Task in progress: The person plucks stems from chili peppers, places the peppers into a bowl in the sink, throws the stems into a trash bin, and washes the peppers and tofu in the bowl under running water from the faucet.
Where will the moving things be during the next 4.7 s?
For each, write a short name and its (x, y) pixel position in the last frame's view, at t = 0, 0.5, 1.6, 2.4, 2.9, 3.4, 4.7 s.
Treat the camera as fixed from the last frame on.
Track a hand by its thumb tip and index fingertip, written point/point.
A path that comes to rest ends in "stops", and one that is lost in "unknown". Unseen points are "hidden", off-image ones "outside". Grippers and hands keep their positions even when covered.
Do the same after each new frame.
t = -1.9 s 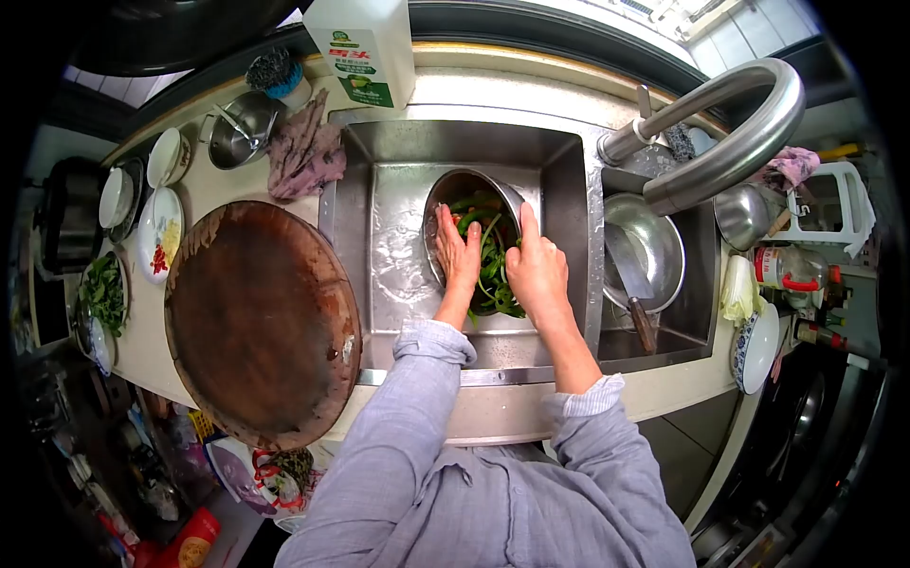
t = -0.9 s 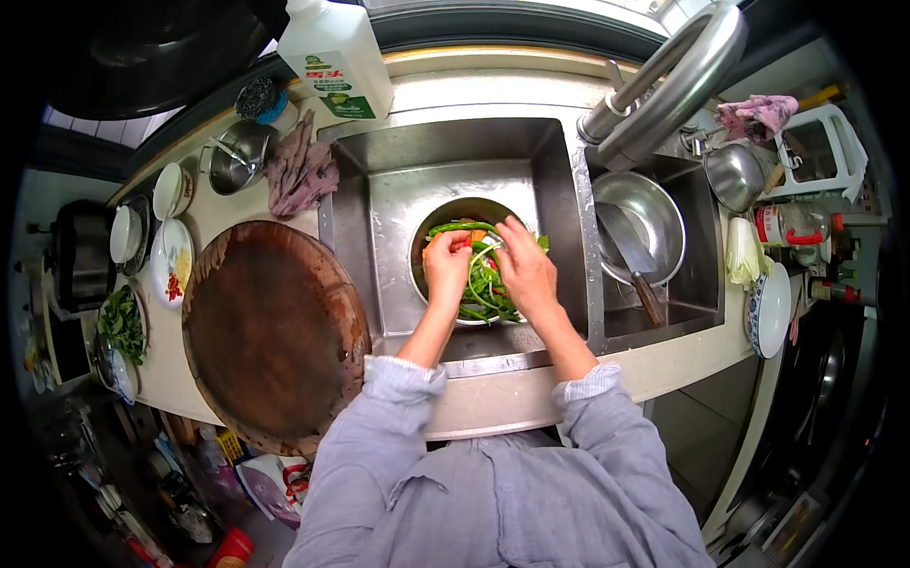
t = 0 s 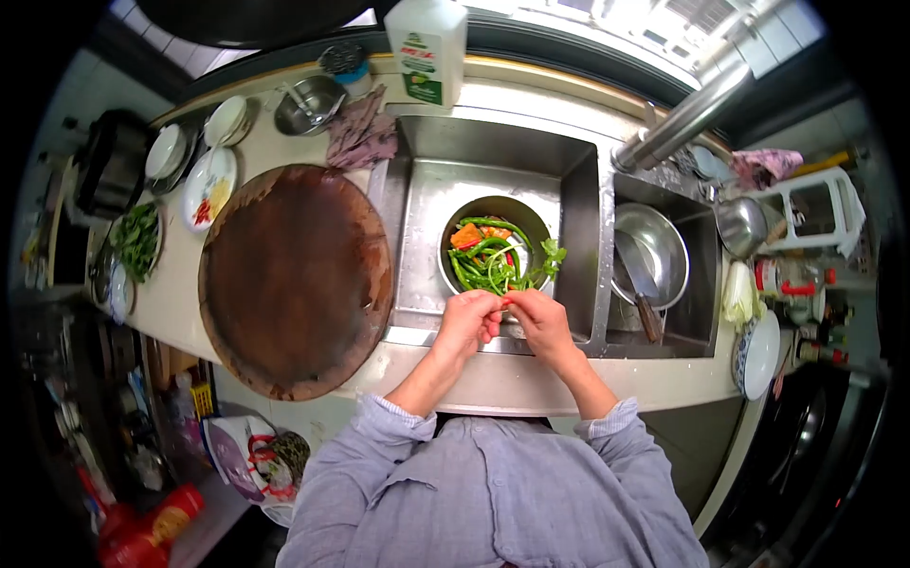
steel bowl of vegetables: (495, 251) (495, 251) (495, 251) (495, 251) (495, 251) (495, 251) (510, 235)
orange-brown tofu block: (466, 237) (466, 237) (466, 237) (466, 237) (466, 237) (466, 237) (486, 216)
orange-brown tofu block: (496, 233) hidden hidden hidden hidden hidden (523, 213)
bunch of leafy green stalks: (518, 268) (518, 268) (518, 268) (518, 268) (518, 268) (518, 268) (537, 260)
long green chili peppers: (483, 241) (483, 241) (483, 241) (483, 241) (483, 241) (483, 241) (509, 223)
small red chili pepper: (505, 301) (493, 255) hidden hidden hidden hidden hidden
small green chili stems: (500, 301) (436, 337) (237, 534) (223, 508) hidden hidden hidden
left hand: (499, 299)/(502, 305) (428, 347)/(434, 334) (242, 537)/(241, 536) (231, 505)/(233, 505) (240, 471)/(237, 468) (301, 447)/(299, 435) (465, 268)/(462, 264)
right hand: (513, 307)/(510, 299) (501, 267)/(500, 235) (234, 531)/(232, 530) (217, 507)/(219, 506) (238, 486)/(237, 484) (362, 441)/(359, 428) (575, 268)/(575, 262)

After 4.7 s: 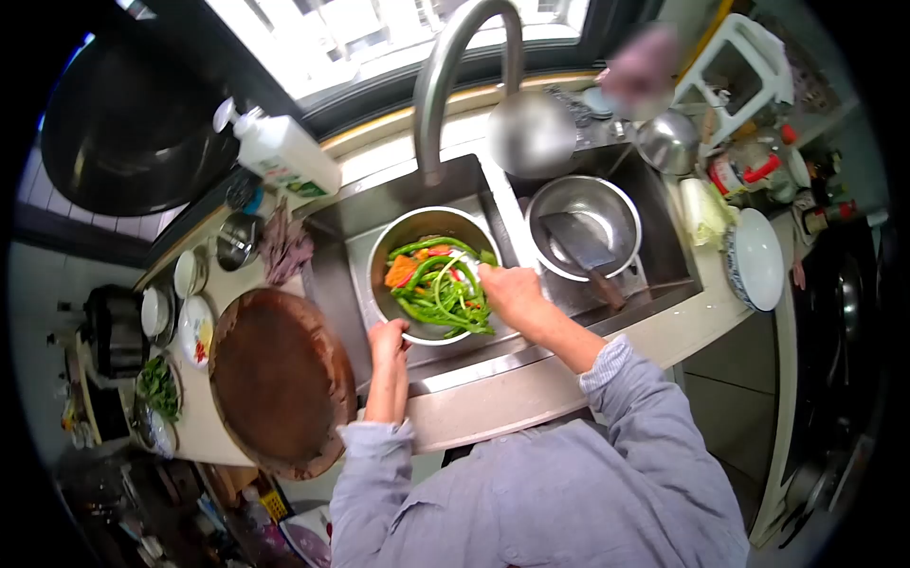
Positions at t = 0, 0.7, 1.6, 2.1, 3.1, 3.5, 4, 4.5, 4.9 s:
steel bowl of vegetables: (434, 275) (573, 214) (566, 214) (568, 210) stops
orange-brown tofu block: (401, 271) (562, 194) (607, 168) (599, 169) (610, 173) (599, 165) (606, 200) (607, 210) (610, 211)
orange-brown tofu block: (437, 251) (576, 185) (588, 199) (591, 197) (587, 221) (588, 222) (587, 222) (588, 221) (603, 223)
bunch of leafy green stalks: (459, 290) (614, 231) (585, 238) (599, 231) (607, 237) (601, 238) (601, 243) (615, 241) (614, 244)
long green chili peppers: (427, 267) (587, 186) (602, 188) (614, 185) (625, 201) (620, 193) (615, 191) (610, 190) (628, 194)
left hand: (405, 322)/(401, 320) (544, 262)/(541, 256) (578, 182)/(573, 165) (570, 186)/(564, 175) (587, 184)/(579, 178) (575, 168)/(568, 165) (579, 189)/(573, 191) (584, 219)/(573, 208) (599, 221)/(588, 186)
right hand: (489, 283)/(487, 278) (620, 146)/(623, 125) (609, 244)/(608, 226) (612, 241)/(610, 230) (616, 238)/(617, 221) stops

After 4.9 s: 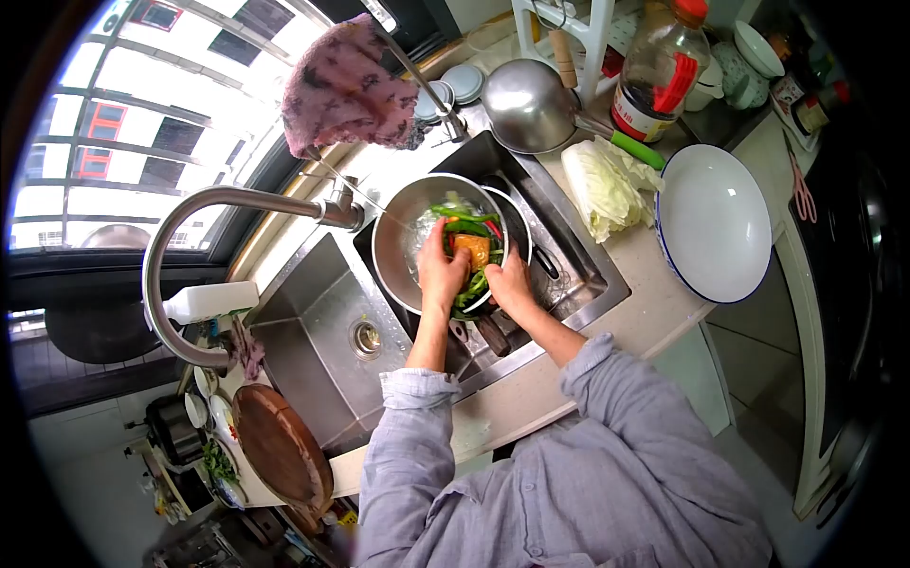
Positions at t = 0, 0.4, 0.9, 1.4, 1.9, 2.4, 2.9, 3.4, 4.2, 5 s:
steel bowl of vegetables: (439, 244) (440, 244) (440, 243) (444, 244) (446, 245) (415, 265) (403, 288) (376, 330) (350, 386) (327, 399)
orange-brown tofu block: (438, 262) (444, 260) (444, 232) (447, 245) (437, 254) (412, 274) (398, 297) (369, 338) (363, 369) (360, 371)
orange-brown tofu block: (472, 251) (458, 253) (463, 228) (473, 233) (464, 231) (436, 244) (426, 268) (398, 323) (386, 372) (357, 376)
bunch of leafy green stalks: (472, 285) (464, 278) (480, 249) (476, 270) (459, 277) (442, 290) (427, 318) (395, 362) (396, 402) (376, 395)
long green chili peppers: (465, 224) (452, 222) (464, 210) (459, 217) (445, 221) (409, 238) (392, 266) (359, 312) (349, 344) (328, 364)
small red chili pepper: (493, 230) (484, 227) (497, 244) (499, 248) (502, 251) (495, 255) (507, 278) (478, 327) (398, 391) (328, 431)
left hand: (465, 252)/(440, 218) (453, 277)/(432, 218) (454, 267)/(443, 223) (460, 287)/(465, 248) (414, 297)/(390, 288) (408, 330)/(397, 311) (386, 354)/(378, 335) (351, 377)/(343, 353) (387, 352)/(350, 337) (363, 354)/(344, 348)
right hand: (493, 263)/(503, 233) (495, 266)/(503, 237) (493, 267)/(503, 235) (496, 264)/(503, 239) (496, 269)/(495, 252) (465, 180)/(474, 160) (442, 131)/(447, 124) (413, 306)/(421, 278) (378, 394)/(373, 342) (348, 396)/(310, 366)

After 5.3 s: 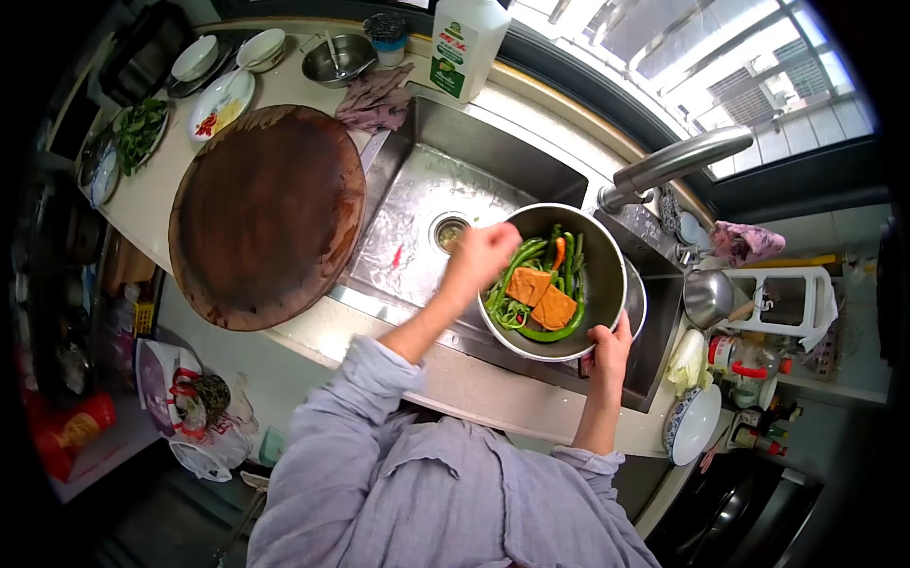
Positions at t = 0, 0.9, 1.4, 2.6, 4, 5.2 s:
steel bowl of vegetables: (552, 281) (555, 259) (519, 250) (621, 269) (627, 282) (629, 267)
orange-brown tofu block: (528, 285) (536, 258) hidden (608, 273) (613, 289) (635, 278)
orange-brown tofu block: (553, 308) (561, 282) hidden (622, 294) hidden (640, 300)
bunch of leafy green stalks: (508, 308) (519, 279) hidden (594, 299) (600, 307) (610, 298)
long green chili peppers: (549, 260) (559, 240) hidden (627, 257) (626, 262) (617, 255)
small red chili pepper: (397, 257) (518, 218) hidden (595, 285) (603, 303) (608, 284)
left hand: (509, 236)/(507, 227) (508, 215)/(514, 205) (529, 247)/(508, 217) (588, 287)/(588, 261) (593, 289)/(598, 262) (594, 288)/(595, 256)
right hand: (595, 331)/(604, 298) (596, 311)/(618, 274) (552, 283)/(558, 233) (688, 266)/(695, 261) (616, 299)/(627, 278) (650, 260)/(655, 250)

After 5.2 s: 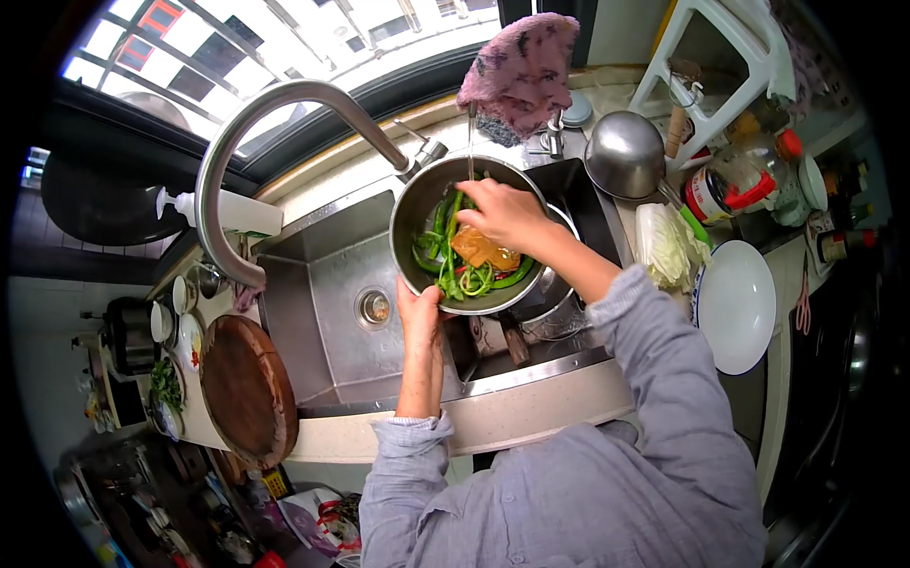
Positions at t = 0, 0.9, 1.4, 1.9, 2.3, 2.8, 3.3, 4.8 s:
steel bowl of vegetables: (469, 234) (469, 236) (470, 237) (468, 238) (467, 236) (467, 234) (476, 244) (443, 251)
orange-brown tofu block: (471, 246) (472, 258) (466, 282) (469, 215) (459, 203) (464, 230) (485, 234) (437, 231)
orange-brown tofu block: (500, 257) (492, 227) (484, 227) (475, 227) (471, 220) (473, 239) (492, 245) (448, 243)
bunch of leafy green stalks: (473, 280) (467, 283) (453, 263) (468, 276) (470, 278) (470, 279) (484, 287) (444, 292)
long green chili peppers: (442, 239) (446, 229) (446, 230) (437, 245) (435, 245) (433, 239) (452, 250) (412, 252)
small red chili pepper: (461, 270) hidden hidden (461, 271) (461, 269) (461, 267) (473, 280) (436, 283)
left hand: (438, 292)/(421, 261) (438, 295)/(424, 266) (437, 295)/(422, 269) (435, 298)/(422, 270) (435, 297)/(422, 268) (435, 294)/(424, 265) (445, 300)/(444, 276) (412, 312)/(406, 286)
right hand: (466, 216)/(474, 194) (500, 237)/(493, 205) (477, 288)/(474, 264) (473, 225)/(482, 206) (457, 185)/(469, 185) (460, 197)/(465, 196) (535, 150)/(544, 146) (536, 153)/(539, 154)

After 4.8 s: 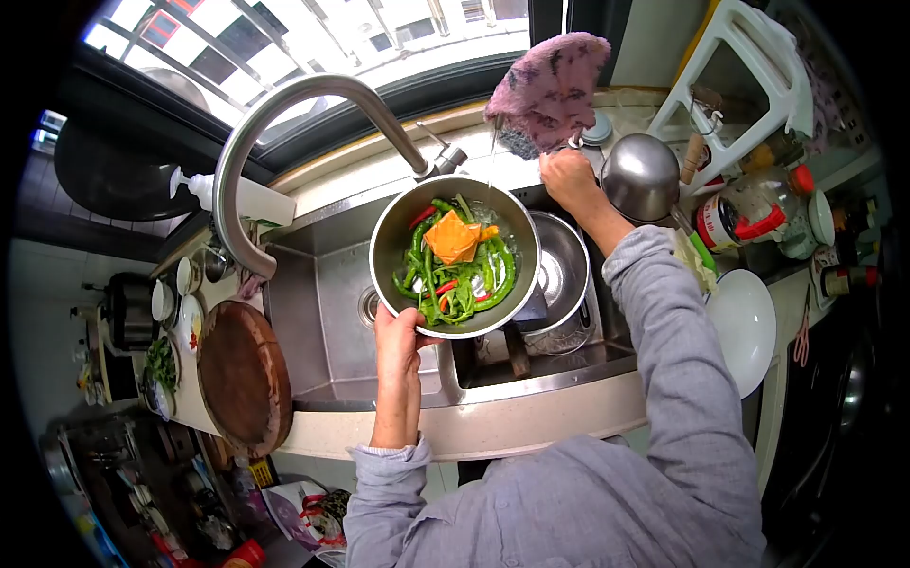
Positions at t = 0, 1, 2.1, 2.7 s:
steel bowl of vegetables: (455, 257) (457, 260) (359, 331) (359, 331)
cleaver with wooden handle: (523, 315) (523, 315) (497, 288) (448, 342)
orange-brown tofu block: (451, 237) (468, 247) (360, 316) (365, 314)
orange-brown tofu block: (461, 250) (477, 258) (367, 320) (368, 319)
bunch of leafy green stalks: (452, 298) (455, 303) (375, 344) (375, 344)
long green chili peppers: (425, 256) (429, 261) (312, 321) (312, 321)
left hand: (419, 316)/(415, 288) (415, 314)/(412, 289) (354, 330)/(347, 308) (373, 325)/(360, 298)
right hand: (554, 168)/(557, 169) (548, 165)/(553, 166) (501, 331)/(505, 309) (458, 402)/(460, 383)

